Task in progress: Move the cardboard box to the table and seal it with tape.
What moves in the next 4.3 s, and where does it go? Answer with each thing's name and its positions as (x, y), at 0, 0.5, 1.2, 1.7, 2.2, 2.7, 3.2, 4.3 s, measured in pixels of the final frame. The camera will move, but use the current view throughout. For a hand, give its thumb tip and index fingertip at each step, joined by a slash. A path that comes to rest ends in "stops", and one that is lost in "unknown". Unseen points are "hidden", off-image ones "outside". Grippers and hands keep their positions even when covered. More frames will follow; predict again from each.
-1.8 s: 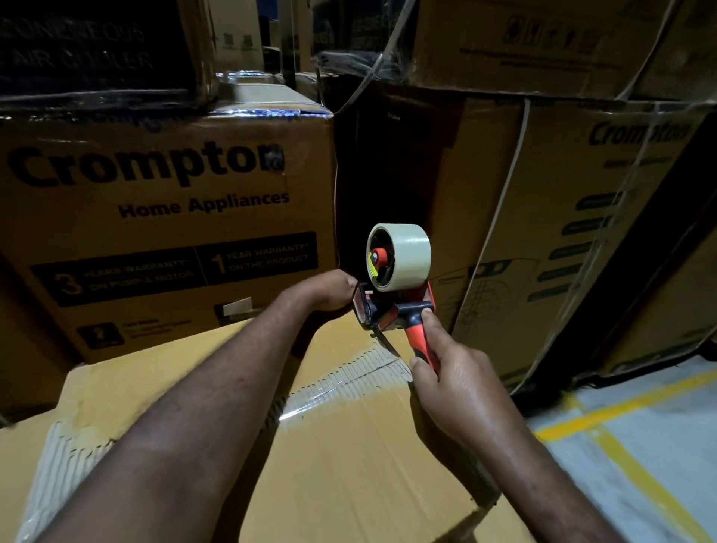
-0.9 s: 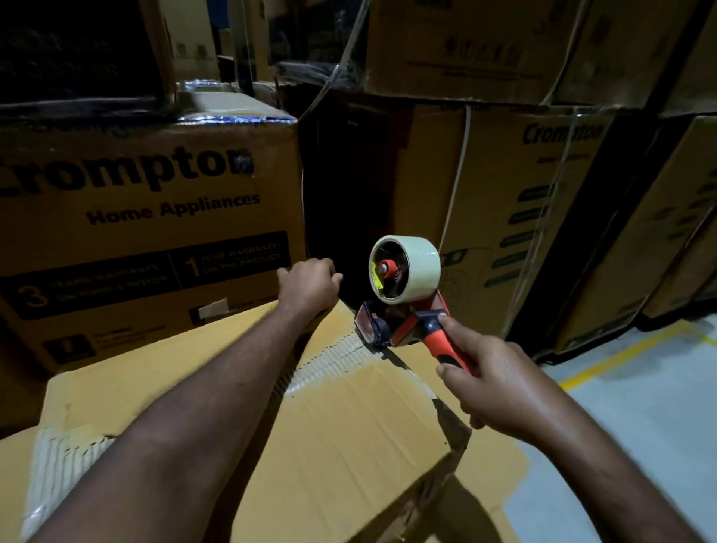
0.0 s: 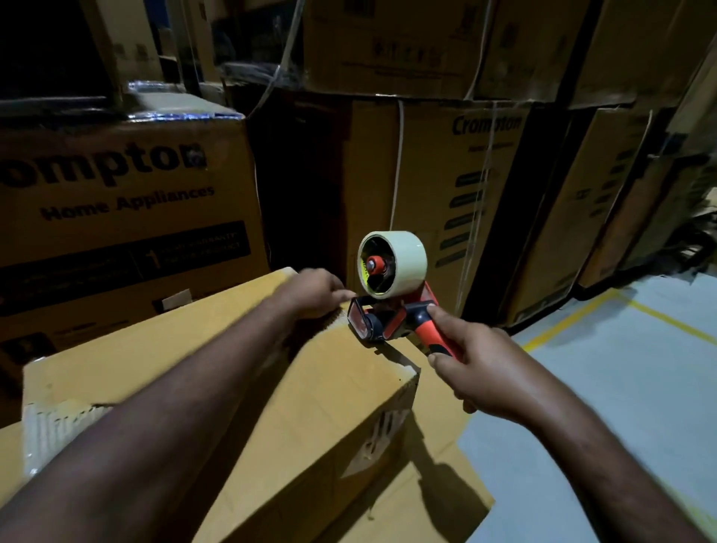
red tape dispenser with tape roll: (399, 302) (433, 319) (468, 345) (478, 374) (496, 406) (478, 407) (457, 396) (374, 393)
cardboard box with torn seam: (241, 397) (239, 413) (244, 416) (244, 427) (250, 433) (256, 437) (236, 434) (101, 483)
left hand: (348, 290)/(339, 300) (362, 306)/(343, 328) (392, 330)/(368, 339) (401, 333)/(385, 353) (411, 351)/(404, 360) (429, 376)/(420, 348) (417, 368)/(394, 359) (294, 471)/(292, 420)
right hand: (428, 355)/(426, 296) (471, 371)/(464, 311) (508, 409)/(501, 342) (518, 456)/(518, 385) (533, 500)/(551, 424) (510, 491)/(537, 420) (500, 473)/(492, 407) (386, 418)/(381, 393)

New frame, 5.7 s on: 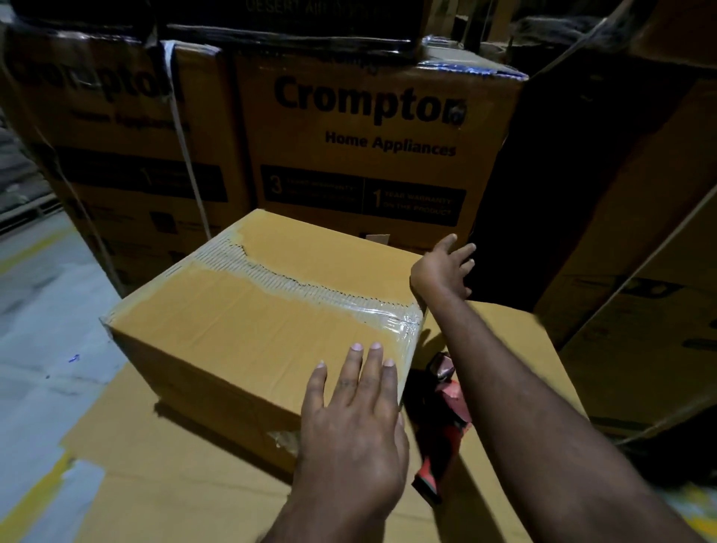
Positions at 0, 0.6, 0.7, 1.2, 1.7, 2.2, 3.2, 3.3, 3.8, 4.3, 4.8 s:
cardboard box with torn seam: (274, 330) (274, 330) (274, 330) (274, 330) (278, 339) (285, 345) (281, 325) stops
left hand: (398, 420)/(381, 377) (408, 433)/(387, 346) (407, 440)/(394, 345) (394, 444)/(401, 364) (129, 297)/(134, 298) (111, 297)/(130, 299) (232, 246)/(220, 259) (231, 246)/(219, 260) (229, 243)/(226, 258) (234, 235)/(236, 242) (272, 206)/(270, 213)
right hand: (429, 269)/(457, 236) (399, 336)/(429, 327) (394, 351)/(404, 343) (384, 343)/(399, 316) (342, 359)/(361, 338) (378, 296)/(401, 284) (284, 303)/(280, 294) (259, 292)/(255, 282) (350, 315)/(331, 302) (389, 327)/(368, 311) (393, 329)/(365, 313)

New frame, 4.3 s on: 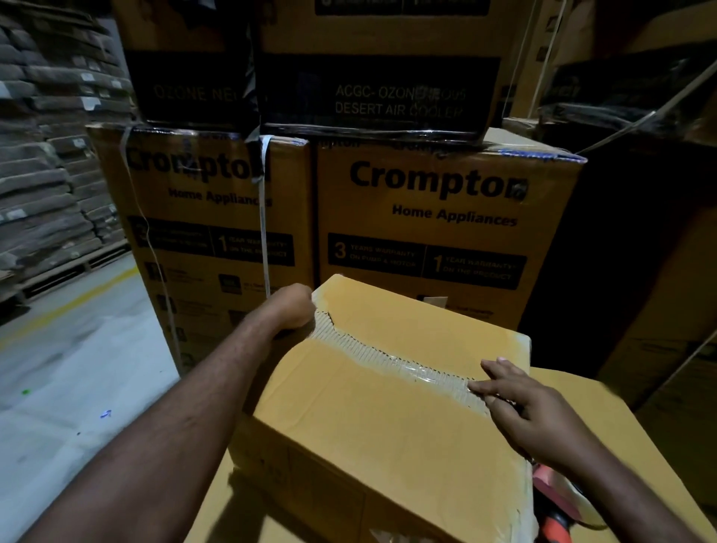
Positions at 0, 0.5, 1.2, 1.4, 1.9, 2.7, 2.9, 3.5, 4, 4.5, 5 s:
cardboard box with torn seam: (392, 397) (392, 397) (392, 397) (392, 397) (412, 431) outside outside outside outside outside outside
left hand: (315, 301)/(314, 307) (342, 272)/(338, 278) (418, 338)/(412, 315) (463, 389)/(449, 350) (480, 495)/(359, 502) (681, 412)/(624, 299) outside outside outside outside outside
right hand: (485, 400)/(463, 383) (488, 402)/(466, 386) (478, 383)/(466, 370) (524, 343)/(521, 325) (494, 333)/(495, 330) outside outside unknown

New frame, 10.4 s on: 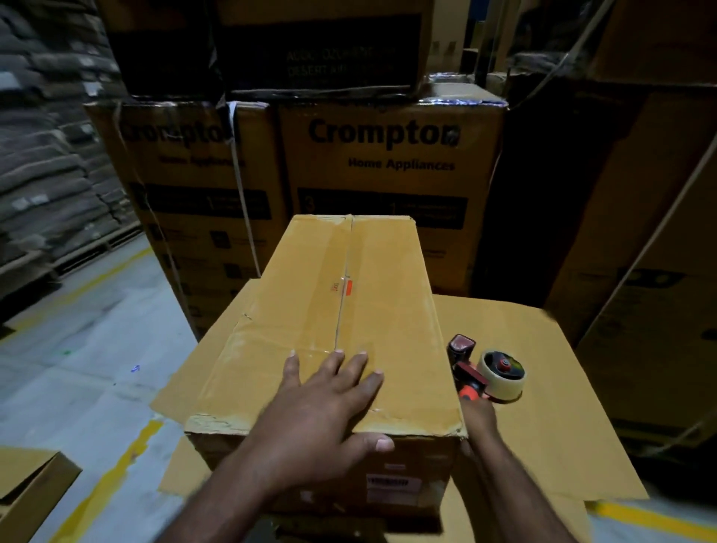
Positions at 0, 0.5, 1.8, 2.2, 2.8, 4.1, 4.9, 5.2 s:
red tape dispenser with tape roll: (479, 378) (543, 248) hidden (401, 202) (403, 234) (417, 196) (394, 244) (399, 244)
left hand: (390, 438)/(383, 361) (386, 241)/(390, 264) (342, 170)/(345, 176) (348, 188)/(349, 191) (329, 183)/(329, 187) (351, 186)/(355, 195) (353, 205)/(349, 209) (349, 205)/(349, 211)
right hand: (452, 402)/(457, 408) (510, 264)/(519, 253) unknown

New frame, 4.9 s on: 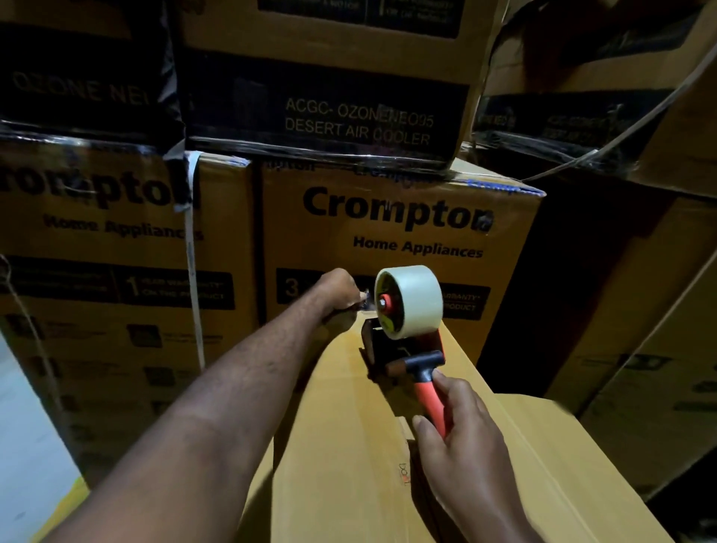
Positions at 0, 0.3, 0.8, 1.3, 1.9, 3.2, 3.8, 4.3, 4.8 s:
red tape dispenser with tape roll: (408, 341) (410, 340) (398, 342) (393, 345) (396, 346) (444, 442) (458, 463) outside outside
left hand: (363, 297)/(356, 301) (355, 296)/(351, 301) (353, 301)/(351, 308) (357, 306)/(351, 315) (366, 312)/(352, 326) (399, 531)/(375, 449) outside outside outside
right hand: (413, 408)/(433, 364) (411, 407)/(432, 363) (400, 406)/(423, 362) (388, 411)/(413, 365) (397, 405)/(416, 368) (463, 535)/(479, 482) outside/(487, 477) outside outside

